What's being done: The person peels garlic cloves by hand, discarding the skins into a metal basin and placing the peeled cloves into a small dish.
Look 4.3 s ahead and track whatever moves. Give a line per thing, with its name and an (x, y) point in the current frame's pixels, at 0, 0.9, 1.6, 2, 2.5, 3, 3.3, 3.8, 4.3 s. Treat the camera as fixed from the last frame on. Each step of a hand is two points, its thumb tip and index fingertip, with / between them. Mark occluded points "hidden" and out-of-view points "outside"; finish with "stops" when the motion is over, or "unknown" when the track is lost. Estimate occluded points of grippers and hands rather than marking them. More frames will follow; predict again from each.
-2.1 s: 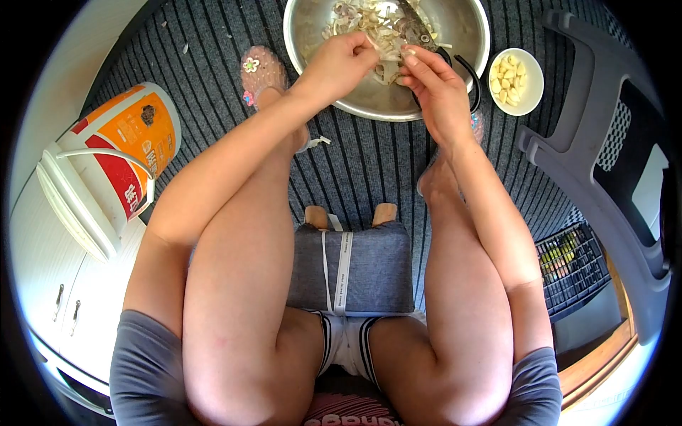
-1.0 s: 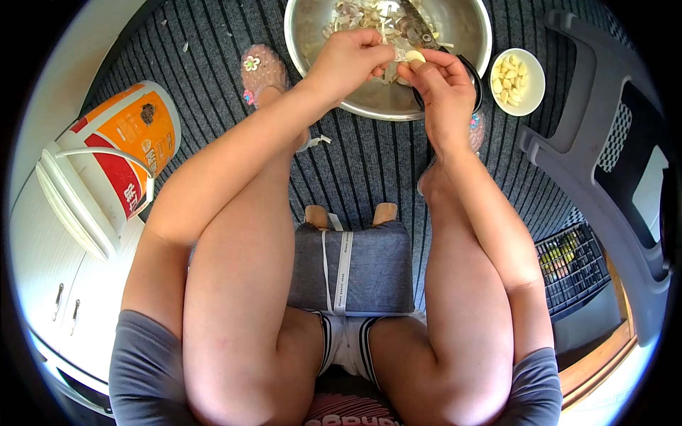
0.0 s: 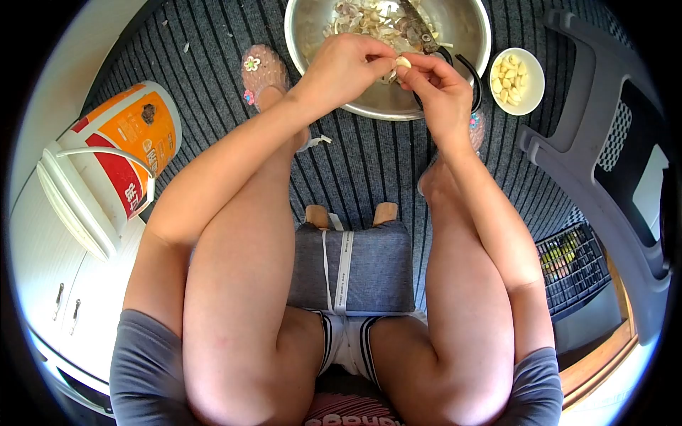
pale garlic clove: (403, 63) (403, 60) (429, 65) hidden hidden hidden hidden hidden hidden
small garlic clove with papery skin: hidden hidden hidden hidden hidden hidden hidden (411, 43) (391, 37)
left hand: (391, 63)/(390, 57) (397, 60)/(395, 56) (367, 45)/(366, 40) (355, 41)/(353, 34) (354, 18)/(357, 10) (354, 49)/(366, 27) (357, 34)/(353, 28) (359, 34)/(350, 21) (384, 48)/(380, 42)
right hand: (403, 69)/(402, 58) (414, 61)/(400, 54) (437, 61)/(427, 44) (526, 84)/(533, 76) (454, 57)/(454, 47) (425, 68)/(424, 58) (432, 66)/(432, 54) (403, 52)/(409, 27) (405, 39)/(411, 39)

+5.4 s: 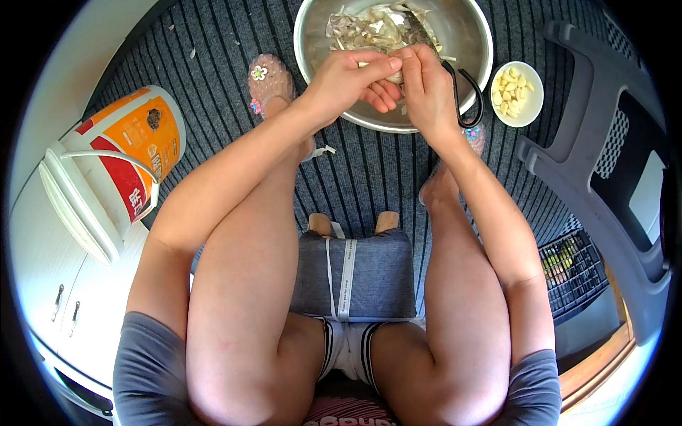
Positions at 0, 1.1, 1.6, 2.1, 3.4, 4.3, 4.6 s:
small garlic clove with papery skin: (393, 72) (405, 62) (410, 52) (405, 43) (394, 58) (406, 59) (392, 73)
left hand: (397, 62)/(402, 75) (402, 62)/(407, 63) (410, 49)/(412, 47) (404, 55)/(402, 48) (366, 37)/(377, 41) (381, 55)/(392, 54) (391, 63)/(390, 64)
right hand: (405, 52)/(402, 62) (421, 53)/(410, 52) (417, 64)/(413, 60) (406, 68)/(411, 50) (406, 56)/(402, 54) (415, 57)/(401, 64) (401, 68)/(391, 74)

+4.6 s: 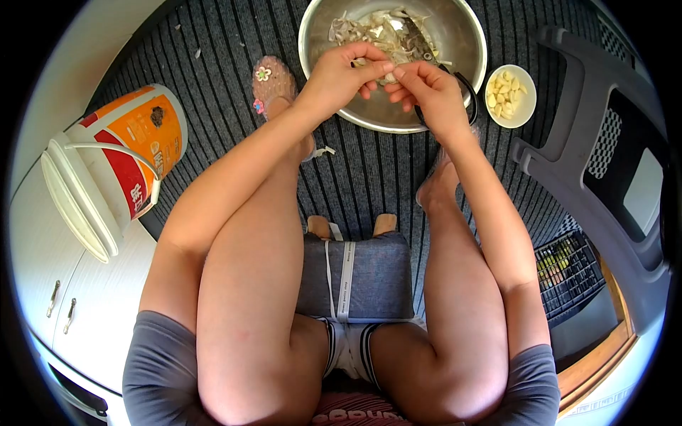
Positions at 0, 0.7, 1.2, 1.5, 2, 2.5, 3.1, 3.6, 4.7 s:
small garlic clove with papery skin: (391, 75) (361, 76) (398, 64) (395, 71) (396, 76) (416, 66) (410, 65) stops
left hand: (390, 66)/(390, 67) (372, 55)/(379, 55) (393, 64)/(391, 67) (391, 70)/(392, 73) (391, 74)/(391, 76) (387, 71)/(383, 75) (397, 69)/(395, 62) (393, 68)/(388, 68) (391, 56)/(387, 57)
right hand: (400, 71)/(391, 76) (398, 73)/(403, 55) (410, 74)/(406, 58) (409, 83)/(403, 66) (406, 85)/(403, 72) (425, 63)/(412, 64) (417, 65)/(409, 61) (413, 66)/(407, 64) (426, 74)/(422, 59)

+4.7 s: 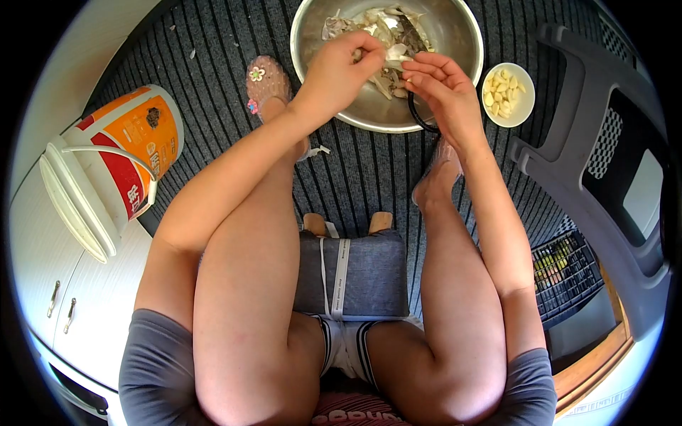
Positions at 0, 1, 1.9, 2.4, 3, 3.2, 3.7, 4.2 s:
small garlic clove with papery skin: (399, 64) (393, 76) (404, 79) (402, 76) (400, 84) (399, 86) stops
left hand: (382, 55)/(379, 56) (393, 67)/(393, 69) (391, 81)/(395, 71) (392, 72)/(394, 65) (392, 80)/(394, 71) (391, 81)/(394, 73) (387, 76)/(388, 72) (389, 76)/(391, 70)
right hand: (419, 73)/(416, 57) (391, 83)/(399, 88) (409, 76)/(399, 83) (409, 70)/(397, 83) (392, 93)/(400, 95) (391, 96)/(398, 97) (397, 91)/(395, 93) (395, 94)/(394, 99)

